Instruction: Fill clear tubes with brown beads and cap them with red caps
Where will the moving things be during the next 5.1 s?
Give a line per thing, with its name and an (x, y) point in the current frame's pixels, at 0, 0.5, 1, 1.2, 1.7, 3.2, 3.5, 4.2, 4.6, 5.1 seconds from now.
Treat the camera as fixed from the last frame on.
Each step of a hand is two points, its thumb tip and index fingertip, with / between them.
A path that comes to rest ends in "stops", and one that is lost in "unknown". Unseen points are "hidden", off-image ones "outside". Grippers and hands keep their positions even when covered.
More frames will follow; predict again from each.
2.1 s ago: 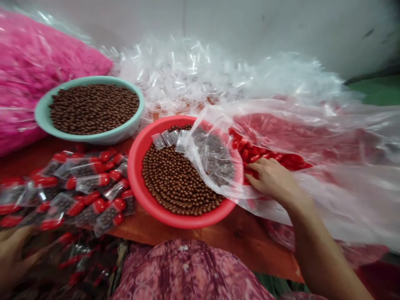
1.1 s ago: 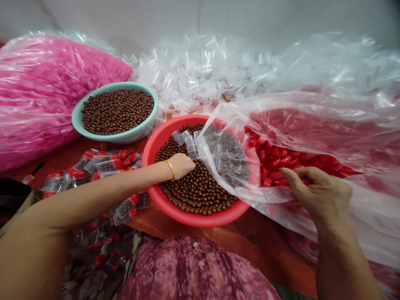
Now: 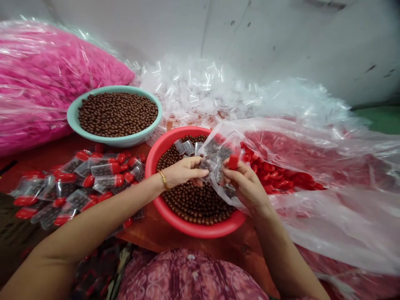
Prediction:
red cap: (233, 162) (229, 168) (223, 166) (221, 163) (213, 167) hidden hidden hidden hidden hidden
clear plastic tube: hidden hidden hidden hidden hidden (180, 145) (180, 145) hidden hidden (207, 180)
right hand: (221, 169)/(221, 165) (216, 175)/(212, 167) (223, 166)/(209, 159) (226, 163)/(214, 164) (215, 176)/(206, 161) (264, 169)/(263, 169) (264, 167)/(272, 165) (257, 171)/(268, 163) (259, 171)/(266, 165) (286, 169)/(284, 166)

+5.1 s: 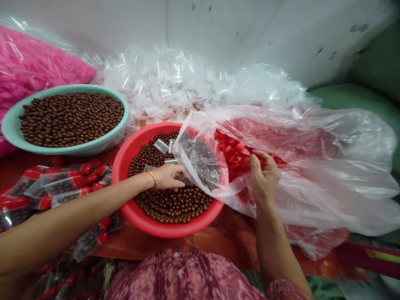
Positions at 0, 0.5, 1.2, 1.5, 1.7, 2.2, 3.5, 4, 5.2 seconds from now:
clear plastic tube: (183, 177) (167, 168) (165, 174) (164, 173) (165, 173) (157, 167) (165, 177) (171, 176) (22, 243)
red cap: hidden (243, 169) (187, 164) (187, 177) (189, 174) (169, 172) (167, 172) (174, 174) (35, 237)
red cap: hidden hidden hidden (181, 161) (185, 154) (175, 155) (181, 166) hidden (195, 164)
left hand: (184, 185)/(187, 182) (175, 181)/(178, 168) (165, 189)/(173, 178) (169, 189)/(171, 176) (170, 188)/(172, 177) (168, 179)/(165, 170) (164, 190)/(163, 186) (168, 192)/(165, 188) (42, 227)/(39, 227)
right hand: (252, 155)/(250, 151) (226, 166)/(230, 163) (180, 166)/(176, 163) (180, 164)/(175, 164) (182, 155)/(180, 159) (169, 162)/(170, 157) (167, 176)/(159, 168) (176, 161)/(168, 166) (195, 168)/(200, 166)

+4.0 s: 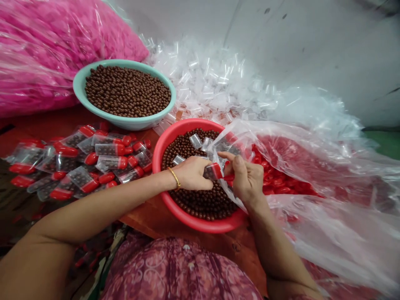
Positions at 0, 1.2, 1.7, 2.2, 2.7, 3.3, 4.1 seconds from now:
clear plastic tube: (210, 172) (75, 186) hidden hidden hidden hidden hidden
red cap: (217, 171) (84, 184) hidden hidden hidden hidden hidden
red cap: hidden (227, 167) (239, 162) (241, 163) (243, 162) (243, 162) (221, 162)
clear plastic tube: hidden (201, 161) hidden hidden hidden (209, 167) (212, 169)
left hand: (206, 185)/(205, 181) (90, 178)/(87, 177) (202, 162)/(201, 161) (197, 172)/(191, 173) unknown
right hand: (231, 159)/(212, 161) (227, 171)/(231, 171) (238, 166)/(239, 166) (240, 167)/(243, 166) (242, 167)/(244, 166) (245, 164)/(236, 158) (226, 168)/(214, 155)

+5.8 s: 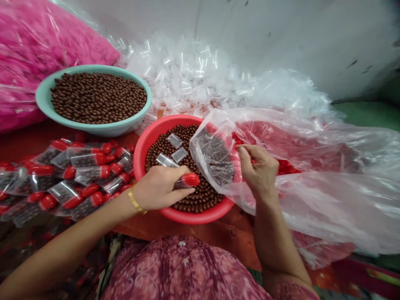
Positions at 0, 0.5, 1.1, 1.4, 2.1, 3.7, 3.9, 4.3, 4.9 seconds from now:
red cap: (191, 179) (79, 180) (176, 171) (185, 177) (185, 174) hidden hidden hidden hidden
clear plastic tube: (180, 182) (73, 193) (174, 181) (183, 186) (182, 185) hidden hidden hidden hidden
red cap: hidden hidden hidden hidden hidden hidden hidden (267, 160) (271, 174)
left hand: (191, 189)/(184, 185) (95, 193)/(89, 185) (182, 180)/(175, 158) (190, 185)/(180, 158) (189, 184)/(184, 159) unknown
right hand: (239, 149)/(234, 150) (242, 162)/(245, 162) (170, 194)/(171, 162) (179, 195)/(179, 169) (177, 196)/(181, 167) (246, 163)/(253, 155) (242, 163)/(248, 157) (258, 157)/(256, 160) (283, 169)/(262, 173)

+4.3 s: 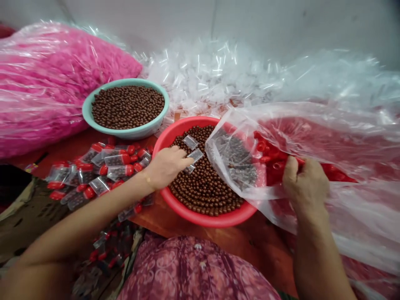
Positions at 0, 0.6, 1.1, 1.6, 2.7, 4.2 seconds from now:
clear plastic tube: (196, 156) hidden hidden (211, 173) (211, 161) (212, 185)
red cap: (300, 163) (304, 180) (311, 181) (299, 180) (219, 152) (219, 184)
left hand: (185, 162)/(189, 163) (202, 152)/(210, 152) (198, 179)/(196, 182) (210, 182)/(217, 178) (216, 171)/(221, 162) (212, 192)/(209, 186)
right hand: (287, 159)/(285, 163) (321, 175)/(291, 178) (315, 178)/(295, 182) (308, 177)/(286, 177) (225, 158)/(216, 148) (223, 144)/(200, 138)

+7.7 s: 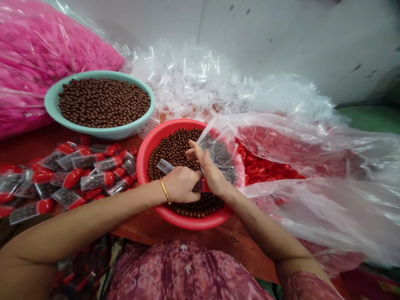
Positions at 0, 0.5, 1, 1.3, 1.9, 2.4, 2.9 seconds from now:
clear plastic tube: (165, 167) (165, 167) (167, 169) (178, 168) (171, 172) (194, 179) (200, 169)
clear plastic tube: hidden (175, 172) (175, 172) (188, 171) (177, 151) (171, 156) (171, 156)
red cap: hidden hidden (249, 150) (214, 164) (189, 144) (235, 152) (219, 161)
right hand: (203, 150)/(186, 140) (242, 141)/(245, 145) (250, 154)/(247, 149) (206, 166)/(206, 166) (184, 149)/(185, 145) (230, 153)/(219, 156) (225, 165)/(213, 162)

